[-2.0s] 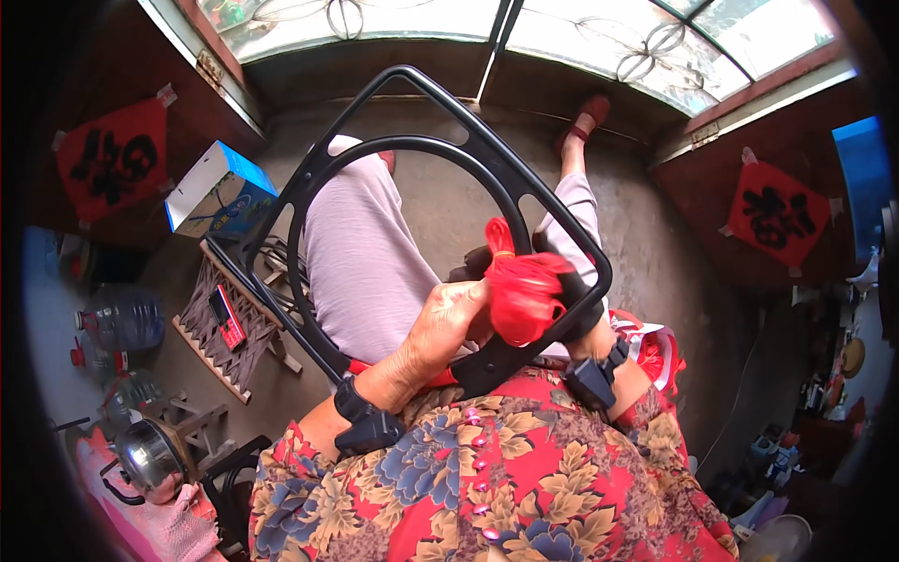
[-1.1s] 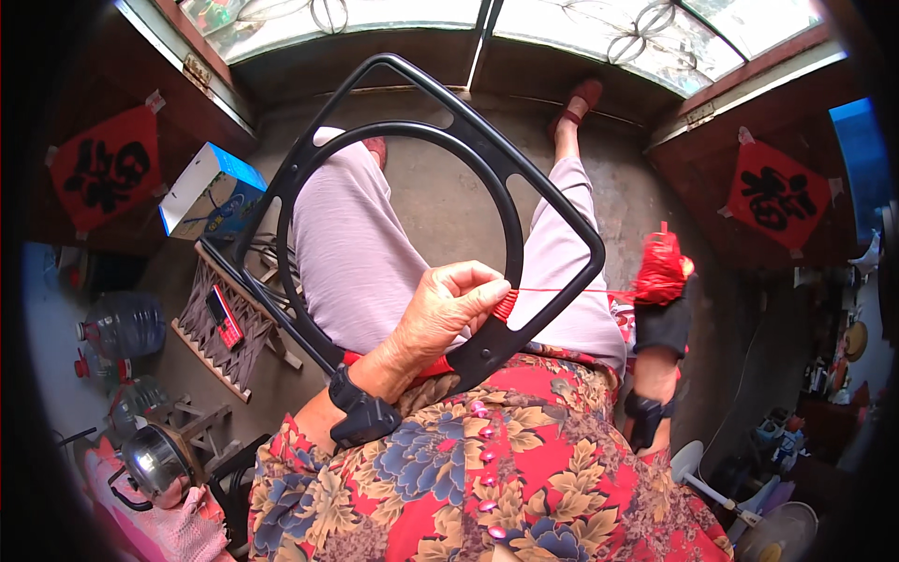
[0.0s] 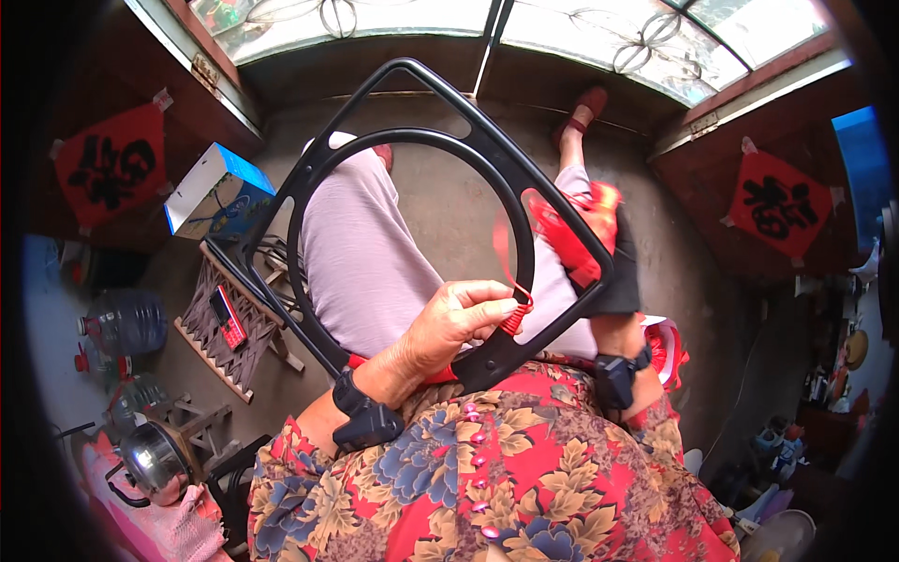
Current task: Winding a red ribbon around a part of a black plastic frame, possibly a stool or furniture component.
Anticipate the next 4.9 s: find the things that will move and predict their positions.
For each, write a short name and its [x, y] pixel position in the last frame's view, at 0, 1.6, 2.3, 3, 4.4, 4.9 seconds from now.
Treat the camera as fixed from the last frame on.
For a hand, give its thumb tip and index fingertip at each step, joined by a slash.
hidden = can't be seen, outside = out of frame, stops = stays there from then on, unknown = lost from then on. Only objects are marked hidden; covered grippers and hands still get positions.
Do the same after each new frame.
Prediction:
black plastic frame with ring: [410, 242] [415, 240] [413, 242] [405, 250] [422, 257] [432, 267]
red ribbon bundle: [579, 232] [526, 218] [643, 330] [565, 326] [642, 317] [646, 321]
left hand: [506, 298]/[520, 304] [496, 280]/[516, 298] [513, 288]/[515, 298] [507, 296]/[506, 306] [504, 310]/[504, 309] [509, 298]/[507, 305]
right hand: [580, 276]/[587, 240] [577, 249]/[561, 226] [642, 322]/[631, 298] [534, 342]/[529, 303] [672, 295]/[644, 278] [664, 301]/[642, 292]

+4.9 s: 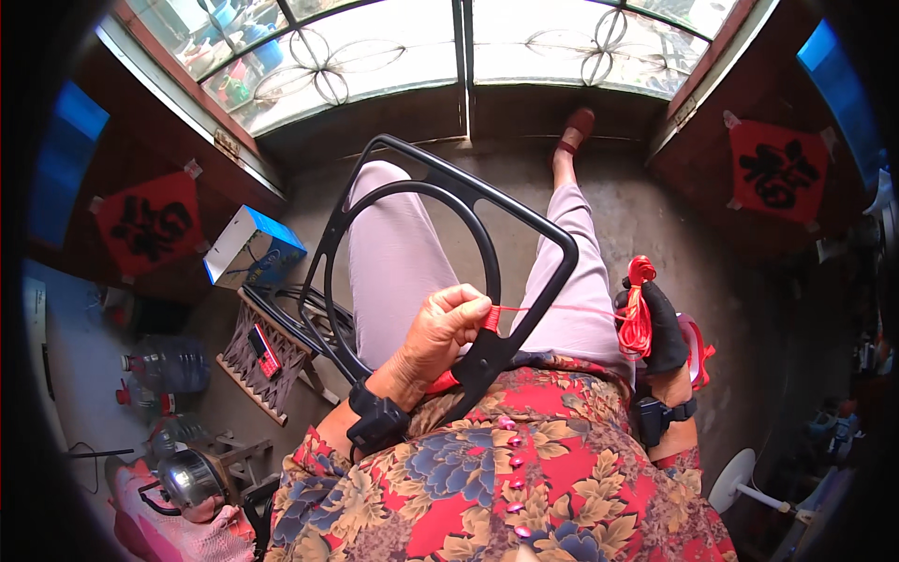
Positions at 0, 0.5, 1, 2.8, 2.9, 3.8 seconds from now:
red ribbon bundle: [636, 312] [528, 283] [493, 286] [616, 287] [628, 290] [487, 283]
left hand: [482, 301]/[483, 308] [483, 293]/[482, 296] [477, 288]/[489, 311] [459, 295]/[491, 307] [462, 294]/[492, 307] [474, 290]/[489, 297]
right hand: [649, 288]/[628, 285] [531, 281]/[519, 261] [495, 268]/[470, 263] [642, 246]/[620, 248] [649, 250]/[626, 255] [500, 252]/[477, 264]

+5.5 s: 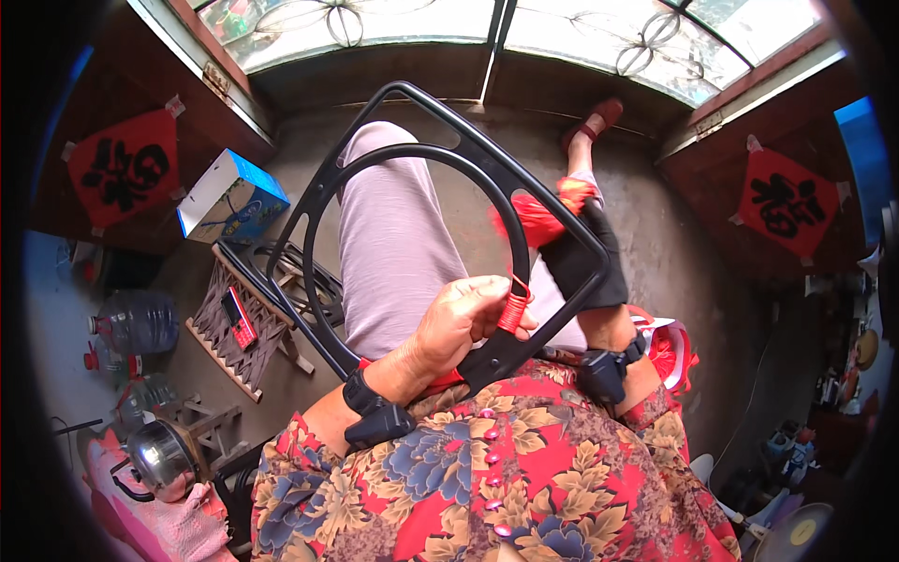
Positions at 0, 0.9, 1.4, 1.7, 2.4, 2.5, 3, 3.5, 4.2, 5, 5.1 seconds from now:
black plastic frame with ring: [416, 250] [418, 247] [423, 255] [422, 253] [424, 255] [424, 254] [419, 253] [418, 252] [424, 253] [442, 254] [417, 261]
red ribbon bundle: [545, 214] [585, 298] [523, 287] [533, 238] [636, 310] [590, 313] [518, 297] [644, 290] [547, 282] [545, 292] [524, 294]
left hand: [494, 277]/[524, 295] [506, 280]/[507, 289] [506, 286]/[521, 297] [489, 283]/[520, 302] [517, 303]/[519, 310] [517, 306]/[517, 311] [506, 286]/[525, 296] [488, 278]/[522, 304] [517, 305]/[519, 307] [525, 298]/[537, 300] [520, 300]/[532, 303]
right hand: [584, 217]/[563, 207] [608, 297]/[593, 279] [530, 277]/[514, 253] [584, 253]/[560, 238] [651, 316]/[647, 291] [617, 317]/[613, 284] [539, 255]/[513, 258] [666, 252]/[648, 256] [568, 277]/[546, 253] unknown

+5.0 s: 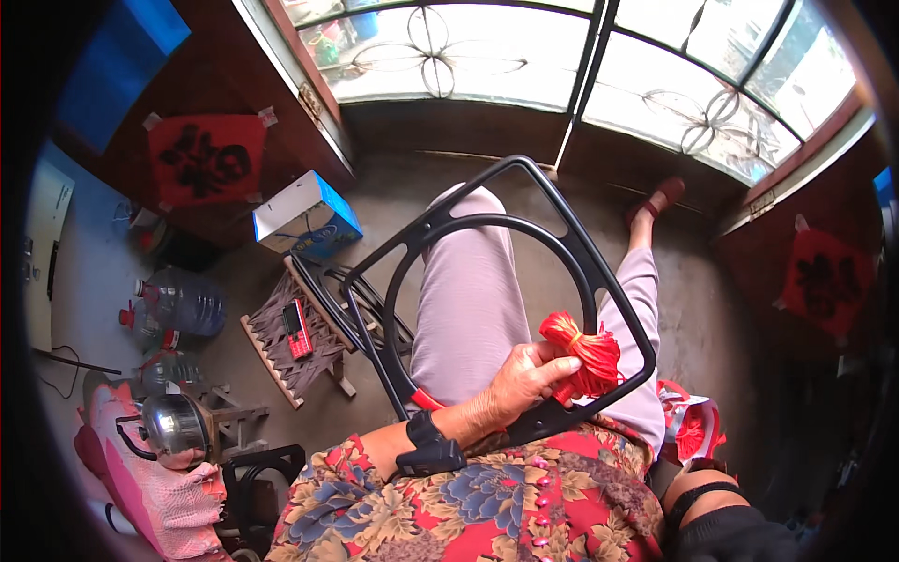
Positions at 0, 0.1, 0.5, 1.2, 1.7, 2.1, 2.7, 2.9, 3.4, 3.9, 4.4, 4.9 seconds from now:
black plastic frame with ring: [499, 312] [476, 316] [486, 305] [475, 316] [484, 310] [485, 309] [486, 313] [488, 322] [482, 308] stops
red ribbon bundle: [584, 354] [566, 355] [567, 345] [563, 350] [560, 336] [708, 379] [585, 350] [539, 362] [648, 330] [707, 369] [599, 397] [633, 392]
left hand: [567, 358]/[576, 361] [562, 360]/[572, 364] [555, 354]/[566, 353] [552, 356]/[563, 357] [543, 343]/[561, 357] [550, 355]/[566, 369] [546, 362]/[547, 361] [535, 358]/[544, 352] [547, 351]/[569, 369] [560, 354]/[561, 361] [560, 357]/[562, 366] [555, 362]/[557, 369]

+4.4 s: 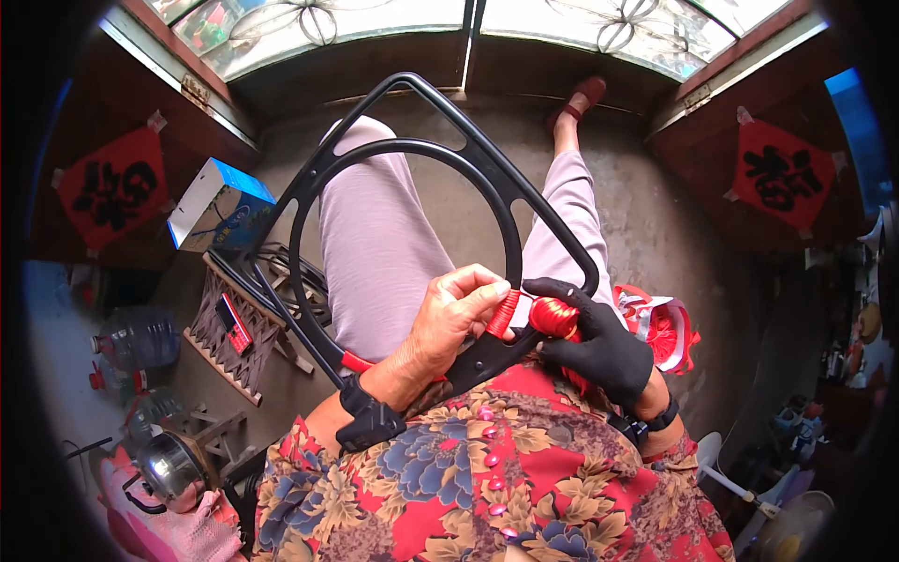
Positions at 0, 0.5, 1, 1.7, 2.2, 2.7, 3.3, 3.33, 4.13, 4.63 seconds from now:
red ribbon bundle: [556, 323] [596, 313] [546, 270] [616, 235] [725, 301] [545, 273] [607, 240] [637, 254] [532, 268] [547, 205]
left hand: [502, 284]/[507, 293] [497, 290]/[502, 298] [504, 297]/[511, 301] [475, 274]/[509, 293] [491, 278]/[510, 296] [502, 295]/[502, 296] [484, 279]/[514, 294] [488, 281]/[518, 297] [509, 293]/[508, 294] [475, 266]/[509, 286]
right hand: [546, 348]/[536, 286] [590, 322]/[579, 278] [556, 287]/[534, 256] [649, 237]/[623, 227] [731, 283]/[722, 271] [555, 285]/[537, 257] [632, 241]/[615, 225] [652, 243]/[636, 227] [543, 285]/[524, 242] [584, 230]/[564, 214]

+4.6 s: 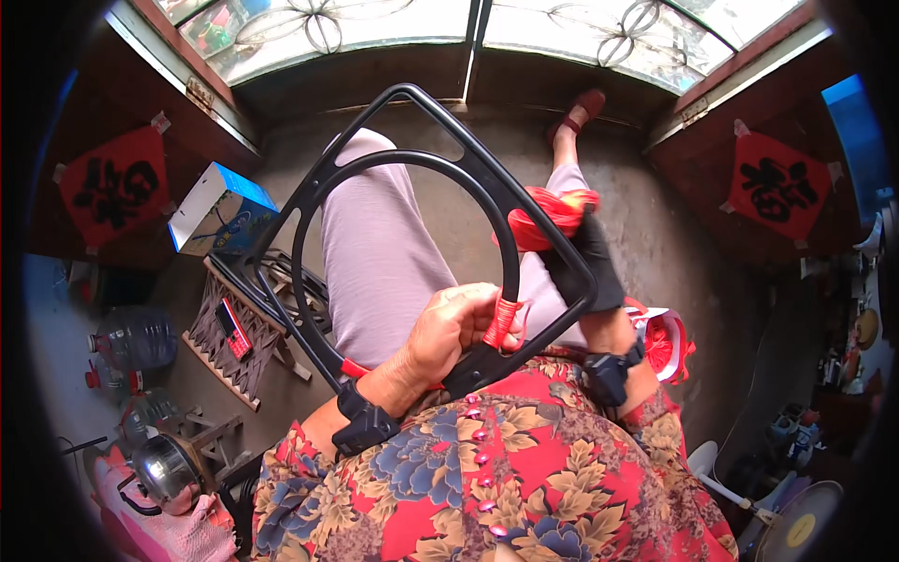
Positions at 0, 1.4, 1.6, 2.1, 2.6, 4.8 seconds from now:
red ribbon bundle: [548, 219] [507, 234] [630, 266] [583, 310] [533, 326] [517, 230]
left hand: [477, 277]/[509, 297] [485, 281]/[516, 296] [486, 283]/[517, 304] [510, 292]/[513, 297] [501, 296]/[505, 299] [486, 275]/[522, 292]
right hand: [583, 244]/[564, 228] [564, 244]/[542, 242] [640, 240]/[621, 235] [598, 309]/[588, 280] [541, 337]/[526, 321] [559, 274]/[548, 254]

